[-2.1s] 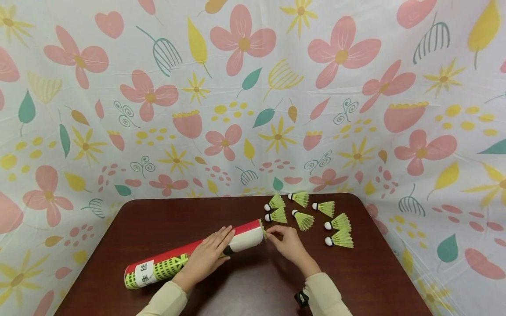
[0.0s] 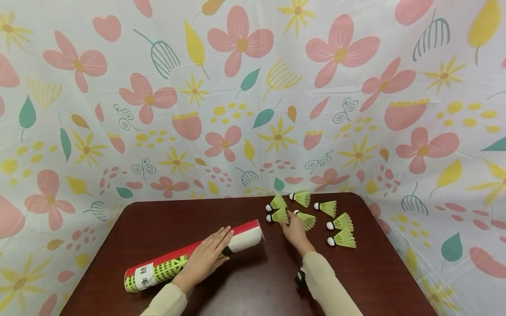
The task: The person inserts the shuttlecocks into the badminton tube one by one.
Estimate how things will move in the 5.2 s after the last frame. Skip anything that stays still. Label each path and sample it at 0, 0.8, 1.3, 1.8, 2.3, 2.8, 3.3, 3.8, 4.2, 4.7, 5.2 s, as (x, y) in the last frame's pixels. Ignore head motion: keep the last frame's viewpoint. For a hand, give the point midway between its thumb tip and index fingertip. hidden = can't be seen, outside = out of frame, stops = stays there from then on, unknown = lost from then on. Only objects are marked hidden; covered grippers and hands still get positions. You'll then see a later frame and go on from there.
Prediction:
yellow shuttlecock: (278, 216) (278, 223) (277, 224) (274, 225) (271, 229) (266, 231) (264, 230) (262, 229) hidden hidden hidden
right hand: (292, 216) (291, 227) (293, 227) (291, 229) (287, 232) (281, 235) (277, 234) (275, 232) (272, 235) (275, 237) (299, 227)

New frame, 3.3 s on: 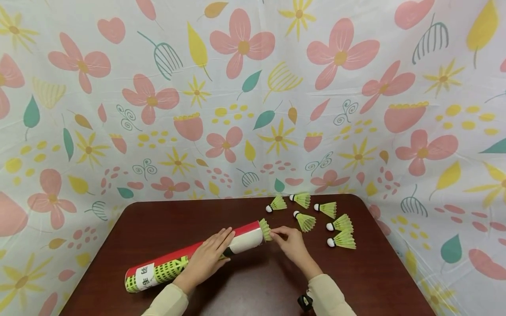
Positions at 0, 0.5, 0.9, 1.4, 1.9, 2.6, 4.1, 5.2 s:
yellow shuttlecock: (342, 240) (342, 240) (342, 240) (342, 240) (342, 240) (342, 240) (330, 238) (302, 225)
right hand: (277, 234) (275, 232) (272, 235) (276, 238) (299, 228) (346, 225) (349, 240) (319, 228)

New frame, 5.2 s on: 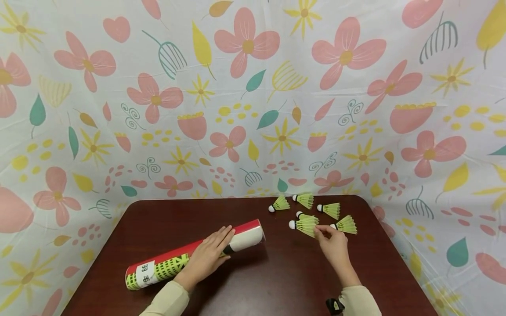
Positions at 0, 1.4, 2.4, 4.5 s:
yellow shuttlecock: (305, 226) (268, 230) hidden hidden
right hand: (322, 229) (282, 232) (275, 234) (361, 229)

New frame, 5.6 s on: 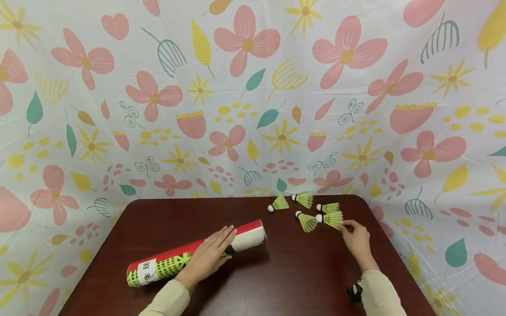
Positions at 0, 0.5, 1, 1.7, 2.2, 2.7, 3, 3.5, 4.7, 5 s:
yellow shuttlecock: (331, 219) (308, 218) (285, 223) (271, 228) (267, 230) hidden hidden hidden hidden hidden
yellow shuttlecock: (306, 220) (306, 220) (306, 220) (306, 220) (306, 220) (306, 220) (306, 220) (305, 221) (292, 224) (285, 223)
right hand: (348, 225) (326, 224) (303, 227) (284, 234) (276, 236) (277, 234) (295, 225) (315, 223) (310, 230) (303, 230)

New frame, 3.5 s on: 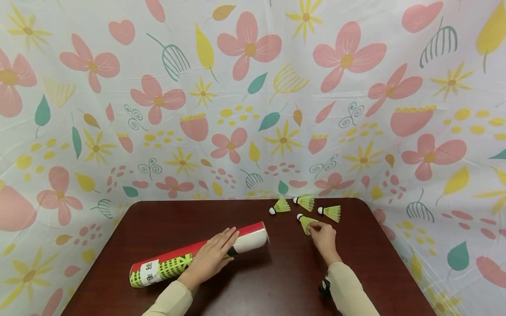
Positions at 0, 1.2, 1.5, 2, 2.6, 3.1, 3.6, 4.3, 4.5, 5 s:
yellow shuttlecock: (307, 223) (294, 226) (287, 225) (277, 229) (271, 228) (268, 230) hidden hidden hidden hidden
right hand: (316, 225) (311, 232) (305, 232) (294, 235) (284, 236) (279, 237) (276, 238) (293, 227) (307, 219) (340, 208)

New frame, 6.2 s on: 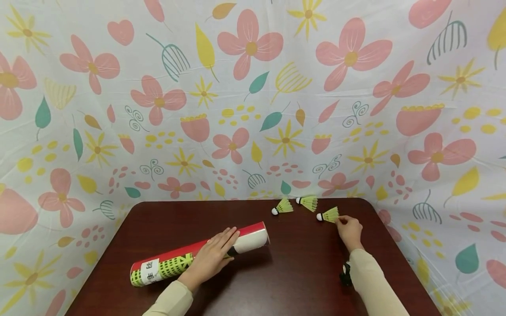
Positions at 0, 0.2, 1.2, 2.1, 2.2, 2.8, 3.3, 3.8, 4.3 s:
yellow shuttlecock: (329, 215) (328, 215) (307, 221) (283, 226) (281, 228) (273, 229) (270, 230) hidden hidden
right hand: (345, 219) (344, 219) (323, 225) (300, 231) (297, 232) (286, 236) (282, 236) (277, 239) (276, 237)

